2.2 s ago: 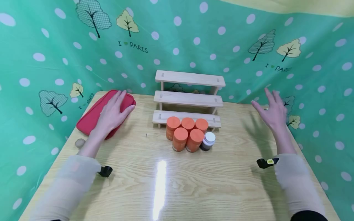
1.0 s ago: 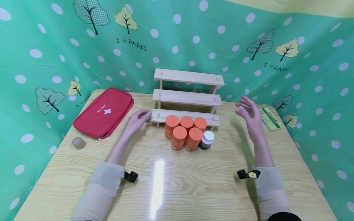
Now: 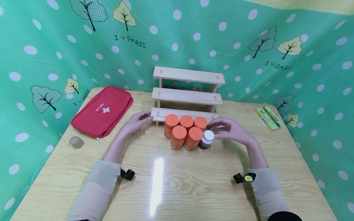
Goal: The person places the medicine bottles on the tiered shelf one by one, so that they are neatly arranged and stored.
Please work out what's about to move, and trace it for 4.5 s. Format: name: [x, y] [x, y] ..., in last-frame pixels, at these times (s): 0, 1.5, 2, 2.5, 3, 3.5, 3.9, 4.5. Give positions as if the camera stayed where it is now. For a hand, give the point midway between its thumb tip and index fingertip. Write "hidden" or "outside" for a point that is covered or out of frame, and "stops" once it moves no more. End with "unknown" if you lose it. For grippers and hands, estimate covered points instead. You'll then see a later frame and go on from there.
dark medicine bottle with white cap: [206, 140] [209, 139] [215, 130] [218, 115] [212, 92] [204, 72] [195, 63] [181, 61]
right hand: [210, 130] [209, 137] [216, 126] [220, 112] [214, 85] [204, 64] [195, 54] [181, 52]

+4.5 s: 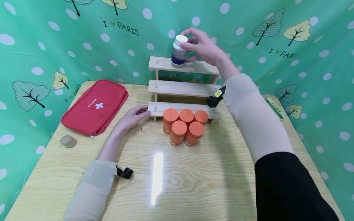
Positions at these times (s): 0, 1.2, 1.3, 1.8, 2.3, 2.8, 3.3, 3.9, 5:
right hand: [178, 39] [176, 43] [178, 42] [194, 44] [207, 71] [212, 94] [208, 106] [202, 117] [199, 119]

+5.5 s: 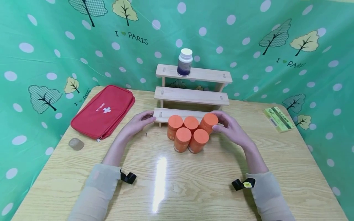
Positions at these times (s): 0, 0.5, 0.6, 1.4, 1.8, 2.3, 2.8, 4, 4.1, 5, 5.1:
orange medicine bottle: [208, 123] [212, 113] [212, 110] [217, 77] [216, 65] [213, 59] [209, 61] stops
right hand: [209, 120] [214, 107] [215, 103] [220, 66] [219, 53] [215, 46] [210, 48] [209, 49] [209, 49] [217, 47] [220, 48]

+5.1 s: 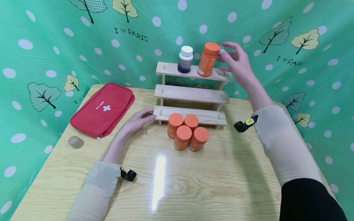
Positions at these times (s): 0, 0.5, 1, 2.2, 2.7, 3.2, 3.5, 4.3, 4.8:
orange medicine bottle: [199, 139] [199, 139] [199, 139] [199, 139] [199, 139] [198, 139] [198, 139] [207, 132] [216, 116]
right hand: [221, 46] [232, 63] [221, 95] [204, 129] [200, 135] [198, 137] [199, 137] [209, 127] [218, 111]

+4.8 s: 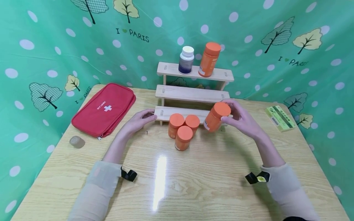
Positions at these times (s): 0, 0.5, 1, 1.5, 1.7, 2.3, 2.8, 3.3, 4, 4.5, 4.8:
orange medicine bottle: [217, 117] [217, 101] [207, 89] [194, 83] [190, 82] [183, 81] stops
right hand: [219, 112] [218, 94] [208, 80] [194, 73] [189, 72] [182, 72] [182, 74] [183, 74] [183, 74] [185, 74] [191, 76]

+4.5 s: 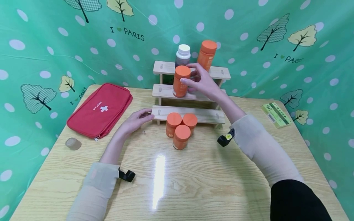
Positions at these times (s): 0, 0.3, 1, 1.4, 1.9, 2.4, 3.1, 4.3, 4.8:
orange medicine bottle: [190, 123] [190, 123] [190, 123] [190, 123] [190, 123] [190, 122] [190, 122] [196, 117] [201, 107]
right hand: [181, 73] [188, 75] [201, 98] [198, 110] [193, 117] [188, 122] [188, 122] [197, 110] [203, 99]

